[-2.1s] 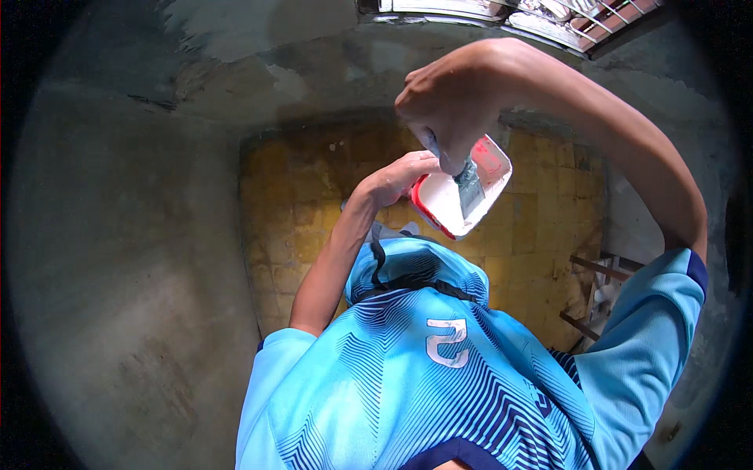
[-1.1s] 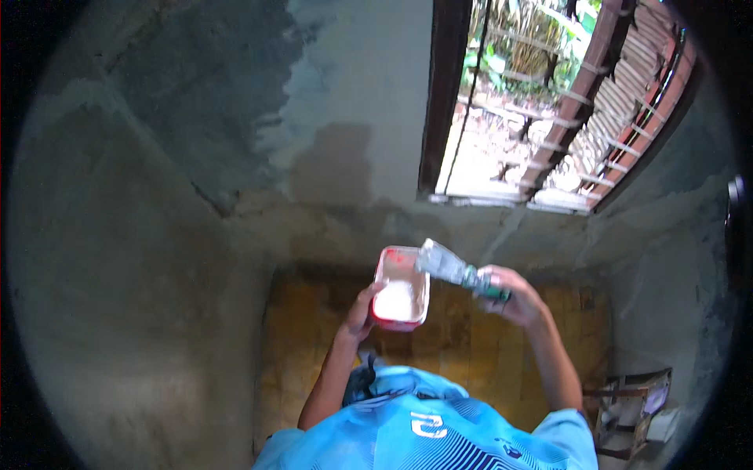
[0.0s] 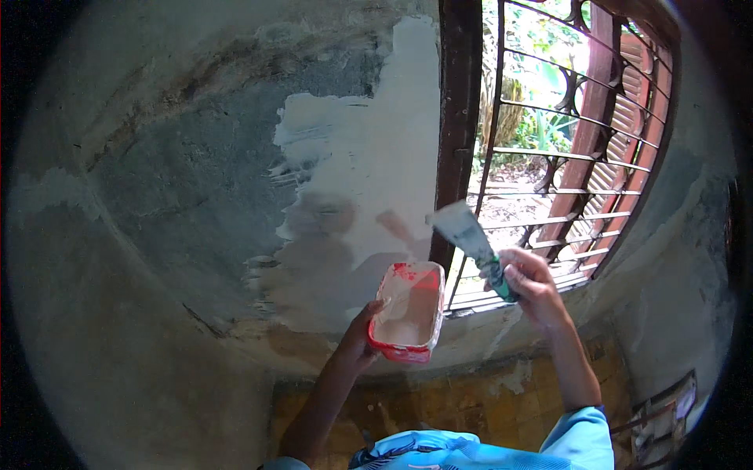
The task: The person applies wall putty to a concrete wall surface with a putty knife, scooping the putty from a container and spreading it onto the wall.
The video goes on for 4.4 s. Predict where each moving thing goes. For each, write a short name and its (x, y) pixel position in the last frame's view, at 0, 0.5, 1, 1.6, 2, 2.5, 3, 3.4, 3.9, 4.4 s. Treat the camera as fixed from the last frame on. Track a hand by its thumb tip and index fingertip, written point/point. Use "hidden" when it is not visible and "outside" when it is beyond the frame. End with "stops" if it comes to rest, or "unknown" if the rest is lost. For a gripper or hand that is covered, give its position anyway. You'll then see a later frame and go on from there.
red plastic putty container: (407, 311) (423, 265) (403, 248) (392, 256) (395, 291) (388, 314) (386, 315) (382, 317) stops
green-handled putty knife: (482, 253) (490, 168) (474, 209) (489, 193) (478, 106) (477, 88) (479, 94) (476, 96) (481, 100) (475, 93)
left hand: (381, 302)/(395, 299) (395, 248)/(411, 251) (380, 230)/(393, 235) (363, 242)/(380, 246) (365, 279)/(379, 284) (361, 307)/(374, 310) (359, 308)/(373, 311) (354, 310)/(368, 313) stops
right hand: (508, 269)/(493, 261) (521, 182)/(497, 177) (509, 196)/(495, 197) (517, 186)/(503, 189) (508, 113)/(501, 97) (508, 99)/(498, 83) (510, 106)/(497, 89) (516, 107)/(496, 92) (513, 110)/(498, 96) (507, 103)/(495, 87)

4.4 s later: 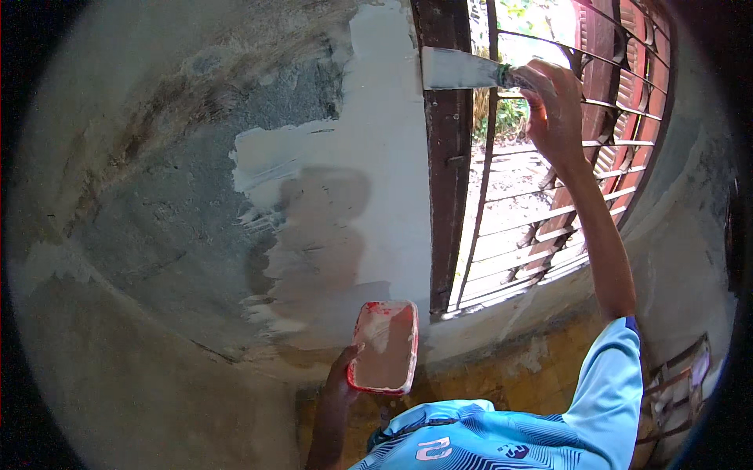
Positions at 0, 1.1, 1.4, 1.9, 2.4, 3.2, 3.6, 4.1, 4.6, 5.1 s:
green-handled putty knife: (482, 73) (421, 84) (492, 75) (472, 78) (419, 96) (476, 58) (397, 73) (394, 89) (427, 103) (484, 96)
right hand: (524, 86)/(512, 67) (486, 89)/(455, 75) (534, 91)/(523, 72) (510, 92)/(494, 70) (471, 109)/(446, 88) (516, 75)/(505, 53) (464, 86)/(438, 63) (454, 93)/(431, 79) (484, 116)/(459, 95) (525, 113)/(512, 92)

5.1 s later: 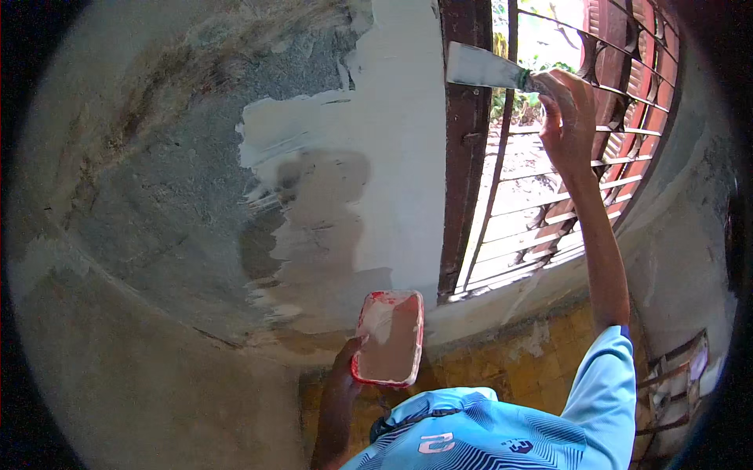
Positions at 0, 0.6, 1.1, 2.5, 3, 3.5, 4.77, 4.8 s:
red plastic putty container: (388, 338) (392, 335) (396, 333) (398, 320) (395, 321) (384, 326) stops
green-handled putty knife: (506, 74) (509, 46) (496, 26) (471, 302) (483, 304) (476, 120) (502, 71) (510, 70)
left hand: (359, 337)/(374, 334) (365, 334)/(377, 330) (369, 333)/(380, 327) (378, 321)/(382, 311) (370, 325)/(377, 314) (361, 333)/(367, 326) (369, 333)/(375, 322) (368, 333)/(374, 322)
right hand: (547, 94)/(536, 72) (546, 71)/(538, 47) (541, 47)/(530, 22) (512, 301)/(492, 290) (507, 284)/(498, 289) (524, 143)/(511, 106) (531, 89)/(518, 68) (541, 90)/(531, 72)

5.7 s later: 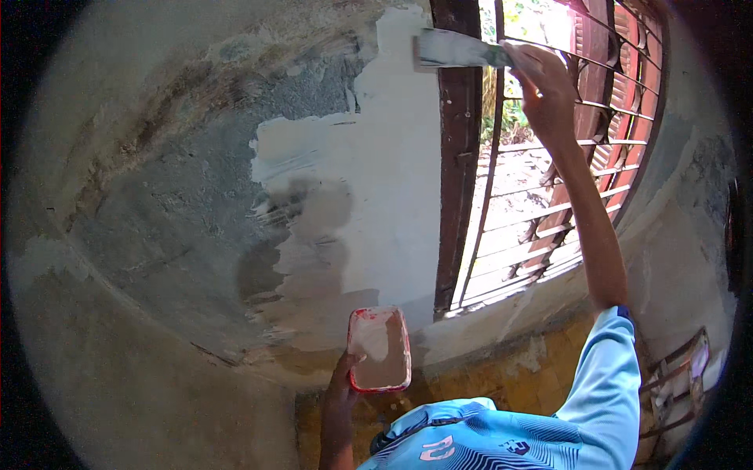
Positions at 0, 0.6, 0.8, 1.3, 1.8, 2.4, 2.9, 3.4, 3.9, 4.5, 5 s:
red plastic putty container: (379, 349) (381, 354) (383, 351) (396, 367) (405, 394) (421, 365) (406, 370) (396, 367) (394, 364) (386, 378) (386, 375)
green-handled putty knife: (476, 52) (534, 189) (469, 292) (415, 345) (409, 355) (403, 364) (398, 349) (455, 294) (483, 172) (421, 147) (395, 157)
left hand: (357, 355)/(361, 347) (363, 363)/(363, 350) (365, 358)/(365, 342) (380, 367)/(384, 351) (391, 358)/(399, 350) (388, 355)/(383, 342) (387, 359)/(396, 355) (366, 370)/(380, 364) (366, 367)/(377, 362) (365, 381)/(375, 372) (363, 383)/(372, 374)
right hand: (520, 70)/(509, 47) (544, 222)/(540, 203) (498, 300)/(488, 294) (442, 338)/(426, 334) (425, 367)/(423, 361) (375, 356)/(369, 354) (402, 326)/(396, 330) (485, 287)/(466, 290) (515, 186)/(497, 177) (467, 166)/(450, 150) (452, 178)/(433, 162)

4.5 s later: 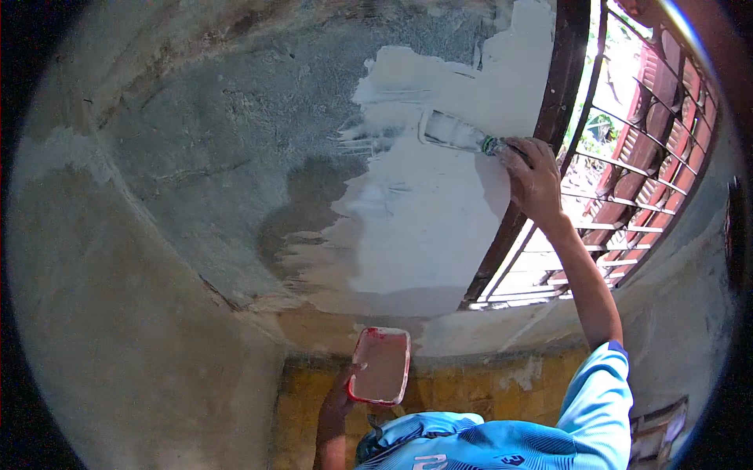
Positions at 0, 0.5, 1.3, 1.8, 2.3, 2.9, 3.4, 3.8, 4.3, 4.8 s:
red plastic putty container: (380, 367) (381, 363) (372, 371) (367, 375) (383, 368) (409, 332) (415, 338) (399, 340) (357, 342) (347, 340)
green-handled putty knife: (474, 140) (449, 143) (491, 154) (486, 157) (451, 316) (500, 318) (499, 328) (469, 319) (465, 172) (541, 171)
right hand: (514, 170)/(503, 150) (499, 178)/(486, 157) (525, 185)/(518, 164) (521, 190)/(516, 170) (483, 327)/(474, 310) (526, 331)/(518, 316) (523, 321)/(509, 327) (498, 335)/(493, 316) (503, 208)/(498, 184) (566, 195)/(561, 176)

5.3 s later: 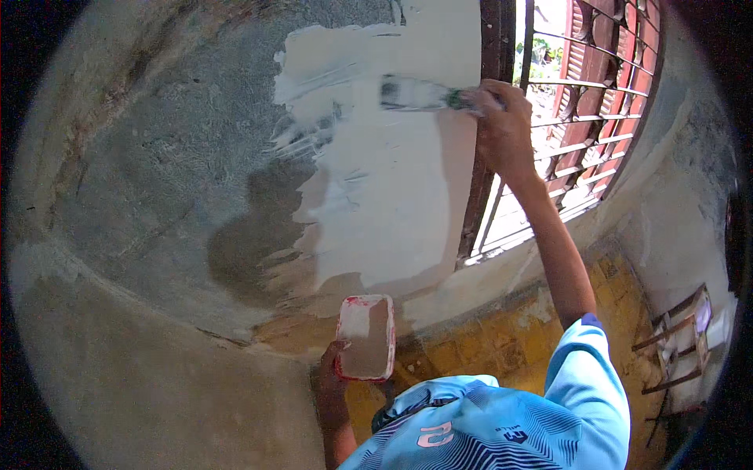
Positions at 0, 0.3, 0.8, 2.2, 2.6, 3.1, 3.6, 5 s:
red plastic putty container: (365, 337) (367, 338) (365, 339) (378, 335) (379, 335) (382, 335) stops
green-handled putty knife: (437, 96) (469, 93) (495, 108) (483, 147) (517, 139) (515, 140) (485, 154) (527, 136)
left hand: (337, 345)/(349, 339) (341, 346)/(349, 340) (339, 353)/(343, 344) (352, 344)/(361, 336) (356, 342)/(364, 334) (359, 343)/(364, 334) (360, 341)/(363, 334) (365, 339)/(371, 330)
right hand: (478, 116)/(470, 93) (511, 118)/(502, 92) (524, 130)/(517, 107) (515, 164)/(506, 148) (541, 157)/(536, 142) (538, 159)/(532, 144) (520, 167)/(509, 154) (551, 154)/(546, 139)

